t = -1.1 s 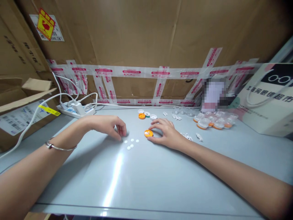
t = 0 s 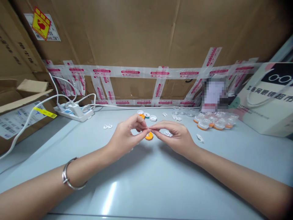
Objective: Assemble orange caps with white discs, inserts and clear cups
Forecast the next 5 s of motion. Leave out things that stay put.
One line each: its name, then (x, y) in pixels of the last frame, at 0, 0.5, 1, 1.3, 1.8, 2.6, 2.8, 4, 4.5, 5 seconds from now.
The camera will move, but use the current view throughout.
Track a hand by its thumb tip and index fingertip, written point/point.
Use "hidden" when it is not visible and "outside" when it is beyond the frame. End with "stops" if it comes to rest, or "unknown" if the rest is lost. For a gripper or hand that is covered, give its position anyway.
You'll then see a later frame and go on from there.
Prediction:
small white disc: (149, 129) (155, 131) (153, 133) (151, 134) (150, 135) (150, 136) (150, 136) stops
left hand: (149, 131)/(146, 127) (150, 141)/(148, 133) (150, 140)/(148, 134) (151, 142)/(146, 134) (151, 142)/(145, 134) (151, 142)/(145, 135) (151, 142)/(146, 135) (136, 117)/(136, 123) (144, 120)/(139, 116) (152, 121)/(153, 112)
right hand: (155, 131)/(150, 131) (158, 130)/(155, 131) (158, 133)/(155, 135) (156, 134)/(153, 136) (154, 135)/(150, 137) (156, 136)/(150, 136) (155, 138)/(150, 138) (170, 114)/(176, 120) (167, 122)/(172, 126) (167, 123)/(171, 127)

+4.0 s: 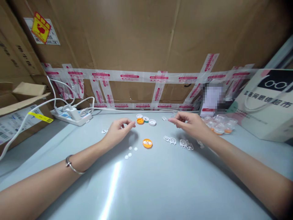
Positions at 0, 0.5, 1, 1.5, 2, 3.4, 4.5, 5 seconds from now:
round white insert: (152, 122) (152, 122) (153, 122) (149, 119) (142, 127) (146, 139) stops
left hand: (135, 122)/(135, 128) (144, 124)/(138, 120) (152, 126)/(152, 117) (153, 124)/(155, 118) (141, 127)/(146, 123) (150, 145)/(152, 139) (150, 147)/(151, 143) (149, 147)/(151, 142)
right hand: (169, 119)/(176, 125) (167, 127)/(172, 132) (167, 128)/(170, 132) (167, 129)/(169, 133) (162, 134)/(163, 137) (148, 148)/(149, 142) (149, 149)/(148, 142) (151, 149)/(149, 143)

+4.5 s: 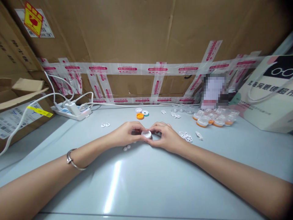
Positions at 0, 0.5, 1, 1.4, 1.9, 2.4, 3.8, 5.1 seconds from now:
orange cap: (147, 137) (147, 137) (147, 133) (147, 130) (147, 125) (149, 127) stops
round white insert: (146, 134) (146, 134) (146, 135) (146, 135) (145, 122) (147, 125) stops
left hand: (147, 139)/(149, 135) (147, 138)/(149, 134) (145, 139)/(150, 136) (148, 143)/(148, 137) (147, 128)/(146, 120) (149, 132)/(151, 120) (146, 134)/(147, 129) (147, 133)/(149, 123)
right hand: (147, 141)/(146, 135) (149, 141)/(147, 135) (147, 142)/(146, 136) (148, 141)/(148, 136) (151, 124)/(147, 126) (153, 124)/(148, 123) (150, 127)/(147, 128) (151, 126)/(147, 126)

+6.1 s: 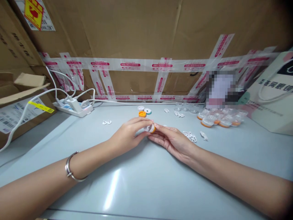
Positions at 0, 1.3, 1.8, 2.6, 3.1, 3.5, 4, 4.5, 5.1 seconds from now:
orange cap: (153, 128) (149, 134) stops
white lens holder stem: (178, 114) (178, 114) (178, 114) (178, 114) (173, 118) (165, 125) (149, 132) (148, 125) (149, 124)
white perforated lens basket: hidden hidden (173, 132) (173, 132) (173, 132) (173, 132) (172, 131) (172, 131) (157, 127)
left hand: (148, 132)/(156, 125) (150, 134)/(153, 130) (149, 133)/(149, 126) (144, 128)/(147, 125) (144, 128)/(148, 125) (146, 130)/(150, 124) (151, 133)/(152, 133) (145, 128)/(146, 129) (145, 128)/(147, 129)
right hand: (155, 124)/(150, 125) (153, 129)/(151, 129) (185, 102)/(183, 105) (189, 113)/(185, 112) unknown

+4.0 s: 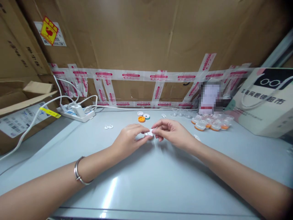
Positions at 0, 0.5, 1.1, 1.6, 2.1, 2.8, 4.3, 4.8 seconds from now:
white perforated lens basket: (169, 134) (168, 134) (156, 131) (154, 133) (152, 131) (152, 132) (151, 129) (150, 132)
left hand: (150, 136)/(151, 135) (145, 131)/(146, 132) (145, 131)/(147, 132) (147, 135)/(149, 134) (145, 133)/(147, 133) (146, 134)/(145, 135) (147, 132)/(150, 130) (144, 137)/(146, 138)
right hand: (151, 131)/(153, 130) (169, 132)/(170, 131) (156, 129)/(154, 127) (152, 132)/(147, 128) (155, 131)/(152, 129) (153, 130)/(151, 130) (151, 130)/(152, 129) (151, 130)/(148, 133)

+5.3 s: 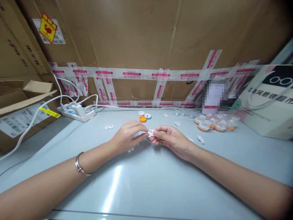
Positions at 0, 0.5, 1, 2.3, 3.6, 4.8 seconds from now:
white perforated lens basket: hidden hidden (165, 132) (158, 128) (153, 133) (152, 130)
left hand: (148, 134)/(149, 133) (148, 136)/(148, 136) (145, 133)/(145, 133) (147, 135)/(147, 138) (150, 132)/(149, 141) (151, 131)/(150, 135)
right hand: (153, 132)/(151, 134) (152, 134)/(152, 136) (175, 117)/(179, 118) (158, 132)/(155, 126) (156, 136)/(151, 132) (152, 136)/(150, 128)

